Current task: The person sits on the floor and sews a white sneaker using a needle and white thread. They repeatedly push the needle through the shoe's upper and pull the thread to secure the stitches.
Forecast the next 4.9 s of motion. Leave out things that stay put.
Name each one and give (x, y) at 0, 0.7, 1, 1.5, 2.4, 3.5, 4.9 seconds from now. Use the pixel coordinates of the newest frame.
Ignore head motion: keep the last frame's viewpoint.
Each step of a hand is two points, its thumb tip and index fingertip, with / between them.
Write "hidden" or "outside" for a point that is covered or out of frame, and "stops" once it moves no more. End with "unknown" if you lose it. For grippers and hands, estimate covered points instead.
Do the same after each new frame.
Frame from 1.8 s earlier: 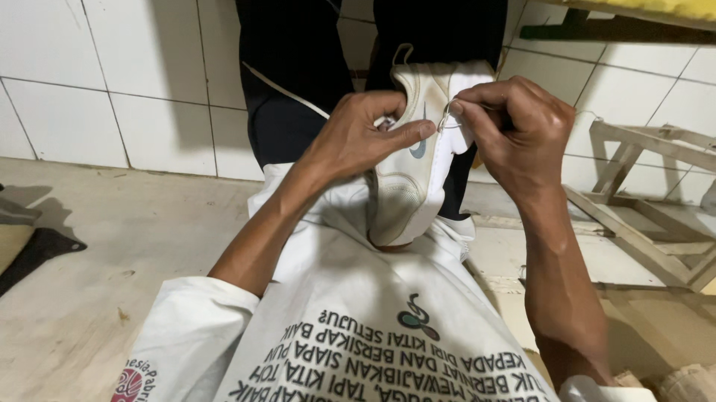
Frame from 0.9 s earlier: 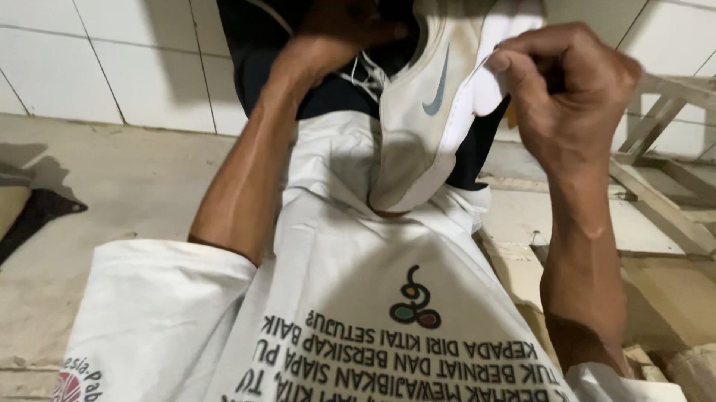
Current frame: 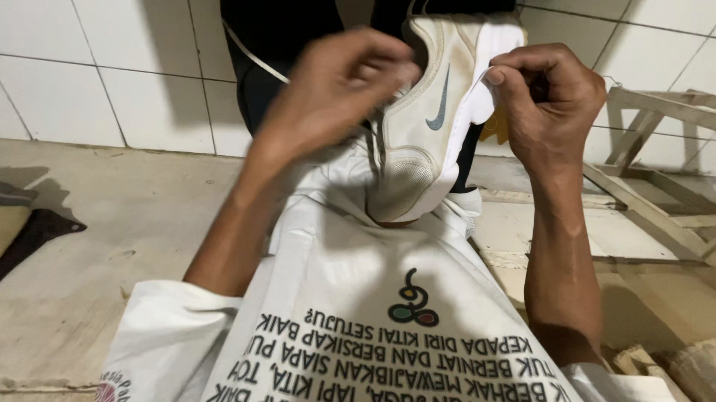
white sneaker: (436, 112) (441, 113) (445, 112) (442, 113) (438, 116) (434, 129) (415, 108)
stitching awl with wooden handle: (537, 87) (598, 126) (532, 144) (490, 134) (495, 134) (481, 140) (482, 121)
white thread: (479, 83) (521, 121) (497, 108) (497, 108) (497, 108) hidden (400, 104)
left hand: (408, 67)/(402, 59) (451, 98)/(448, 100) (449, 97)/(390, 93) (449, 93)/(392, 100) (445, 95)/(385, 97) (439, 133)/(392, 128) (371, 97)/(368, 102)
right hand: (492, 63)/(502, 67) (575, 127)/(594, 110) (530, 152)/(536, 111) (472, 145)/(475, 116) (473, 141)/(473, 115) (471, 140)/(472, 135) (460, 124)/(461, 107)

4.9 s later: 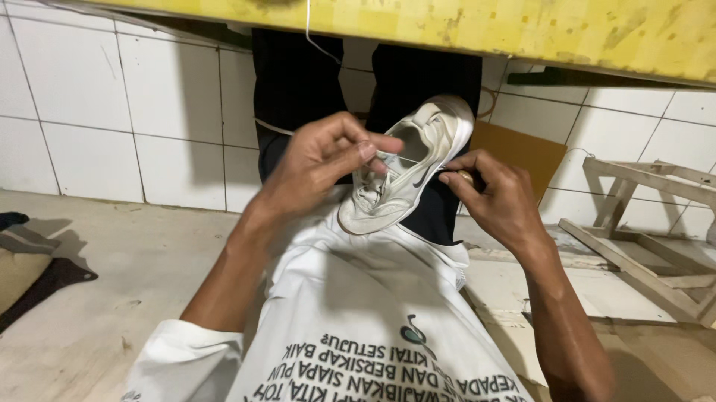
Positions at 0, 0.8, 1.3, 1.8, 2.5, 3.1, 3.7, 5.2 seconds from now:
white sneaker: (409, 165) (432, 167) (426, 159) (450, 160) (456, 166) (450, 163) (441, 158) (426, 152)
stitching awl with wooden handle: (463, 175) (466, 177) (441, 169) (443, 171) (445, 173) (446, 168) (445, 172) (442, 163)
white thread: (397, 157) (333, 51) (331, 51) (286, 81) (291, 87) (394, 142) (395, 150) (358, 110)
left hand: (376, 151)/(374, 155) (421, 163)/(412, 168) (409, 163)/(396, 168) (417, 173)/(400, 179) (404, 160)/(399, 158) (376, 124)/(370, 140) (376, 126)/(375, 137) (317, 80)/(317, 76)
right hand: (446, 178)/(446, 165) (448, 176)/(450, 164) (435, 174)/(442, 164) (441, 176)/(446, 179) (430, 172)/(445, 174) (446, 169)/(440, 171) (450, 174)/(441, 180) (447, 167)/(432, 174)

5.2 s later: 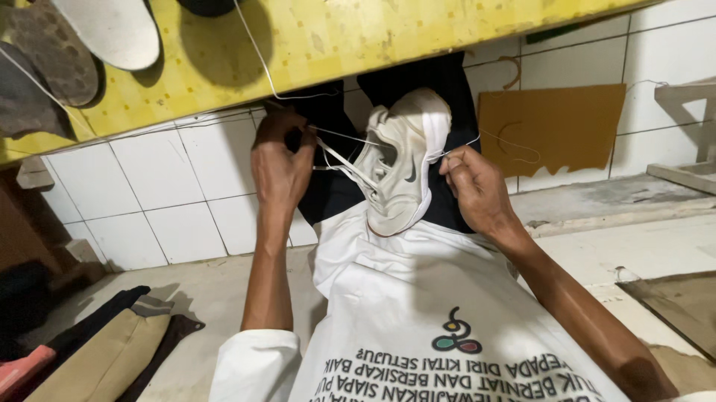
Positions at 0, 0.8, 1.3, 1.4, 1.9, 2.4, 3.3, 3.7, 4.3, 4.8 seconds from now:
white sneaker: (405, 162) (388, 159) stops
stitching awl with wooden handle: (447, 159) hidden hidden hidden hidden hidden (466, 168) stops
white thread: (349, 137) (352, 140) (353, 146) (354, 146) (348, 141) (342, 132) (255, 176) (286, 169) (335, 157) (335, 157)
left hand: (306, 125)/(306, 121) (326, 146)/(327, 147) (321, 149)/(330, 153) (320, 149)/(330, 152) (324, 147)/(327, 148) (309, 124)/(314, 128) (88, 169)/(76, 171) unknown
right hand: (453, 161)/(441, 172) (371, 209)/(370, 176) (348, 190)/(330, 171) (345, 190)/(328, 173) (353, 204)/(350, 201) (394, 265)/(378, 259) (438, 167)/(442, 146) (443, 166)/(445, 146) stops

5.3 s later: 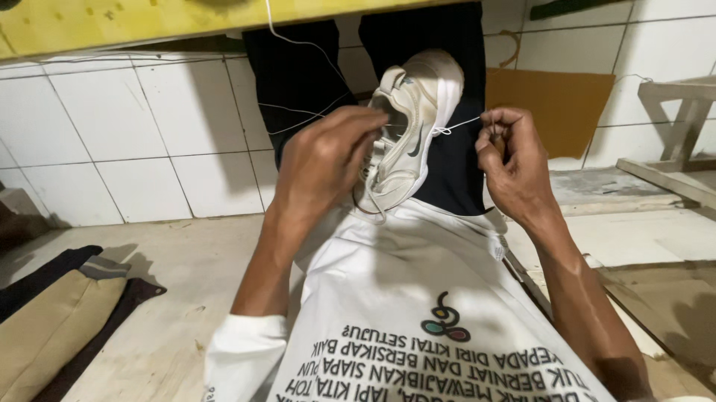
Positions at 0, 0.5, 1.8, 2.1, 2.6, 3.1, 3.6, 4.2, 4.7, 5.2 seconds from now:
white sneaker: (409, 132) (409, 132) (407, 126) (415, 126) (414, 140) (410, 129) (412, 129) (408, 114) (390, 122) (424, 168)
stitching awl with wooden handle: (496, 140) (474, 148) (452, 139) (450, 135) (488, 144) (481, 142) (506, 155) (492, 158) (447, 137) hidden
white thread: (461, 124) (387, 125) (381, 116) (313, 104) (453, 142) (452, 133) (455, 139) (446, 139) (426, 134) (554, 141)
left hand: (367, 138)/(384, 126) (366, 133)/(361, 132) (403, 131)/(387, 122) (425, 109)/(381, 130) (415, 138)/(375, 161) (425, 141)/(381, 142) (419, 137)/(386, 138) (415, 133)/(389, 145) (401, 129)/(372, 142) (424, 134)/(392, 149)
right hand: (483, 140)/(483, 115) (463, 149)/(454, 139) (442, 140)/(433, 132) (451, 140)/(439, 143) (499, 151)/(484, 153) (475, 147)/(463, 144) (474, 157)/(483, 134) (463, 146)/(472, 160) (427, 130)/(436, 130) (690, 136)/(695, 143)

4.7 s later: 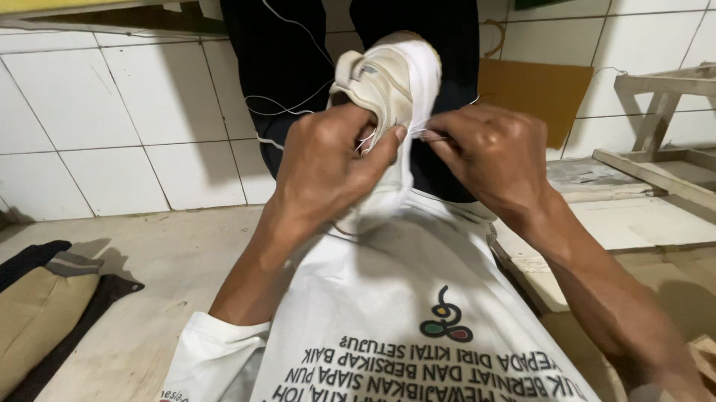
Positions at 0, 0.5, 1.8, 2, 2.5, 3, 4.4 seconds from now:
white sneaker: (389, 128) (423, 172) (418, 171) (417, 171) (418, 175) (409, 174) (431, 174)
stitching awl with wooden handle: (443, 136) hidden hidden hidden (510, 102) (483, 111) (509, 113)
white thread: (423, 134) (544, 137) (458, 143) (464, 146) (449, 122) (434, 122) (460, 120)
left hand: (398, 130)/(366, 143) (420, 134)/(386, 150) (417, 136)/(381, 150) (417, 137)/(380, 151) (417, 144)/(383, 156) (341, 166)/(317, 171) (400, 140)/(415, 134)
right hand: (422, 128)/(431, 129) (675, 136)/(680, 144) (491, 135)/(474, 131) (497, 155)/(479, 154) (459, 98)/(477, 96) (441, 105)/(455, 106) (474, 99)/(490, 104)

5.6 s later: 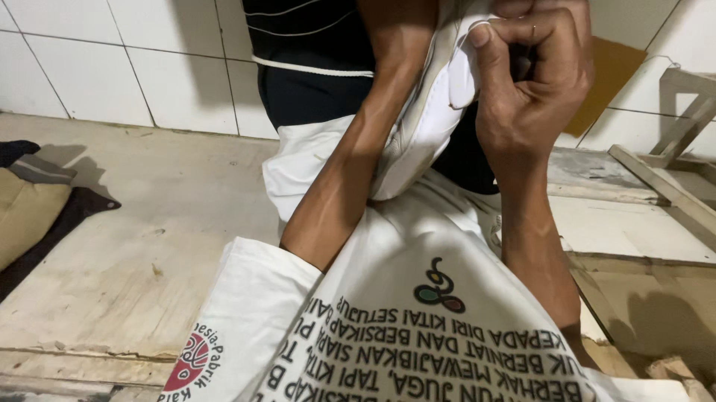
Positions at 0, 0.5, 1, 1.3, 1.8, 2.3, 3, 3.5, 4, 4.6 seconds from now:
white sneaker: (431, 100) (454, 92) (464, 100) (455, 104) (478, 110) (486, 108) (486, 109) (484, 111) (484, 114) (451, 126)
stitching awl with wooden handle: (522, 61) (570, 58) (599, 73) (633, 120) (600, 138) (562, 135) (561, 133) (560, 133) (563, 137) hidden
white thread: (461, 39) (498, 46) (531, 63) (549, 91) (342, 1) (342, 1) (342, 1) (342, 1) (342, 1) hidden
right hand: (485, 17)/(495, 42) (527, 27)/(536, 40) (558, 42)/(569, 49) (610, 95)/(625, 87) (593, 146)/(611, 94) (540, 142)/(540, 106) (542, 139)/(533, 106) (542, 138)/(531, 107) (542, 141)/(536, 116) (524, 123)/(522, 113)

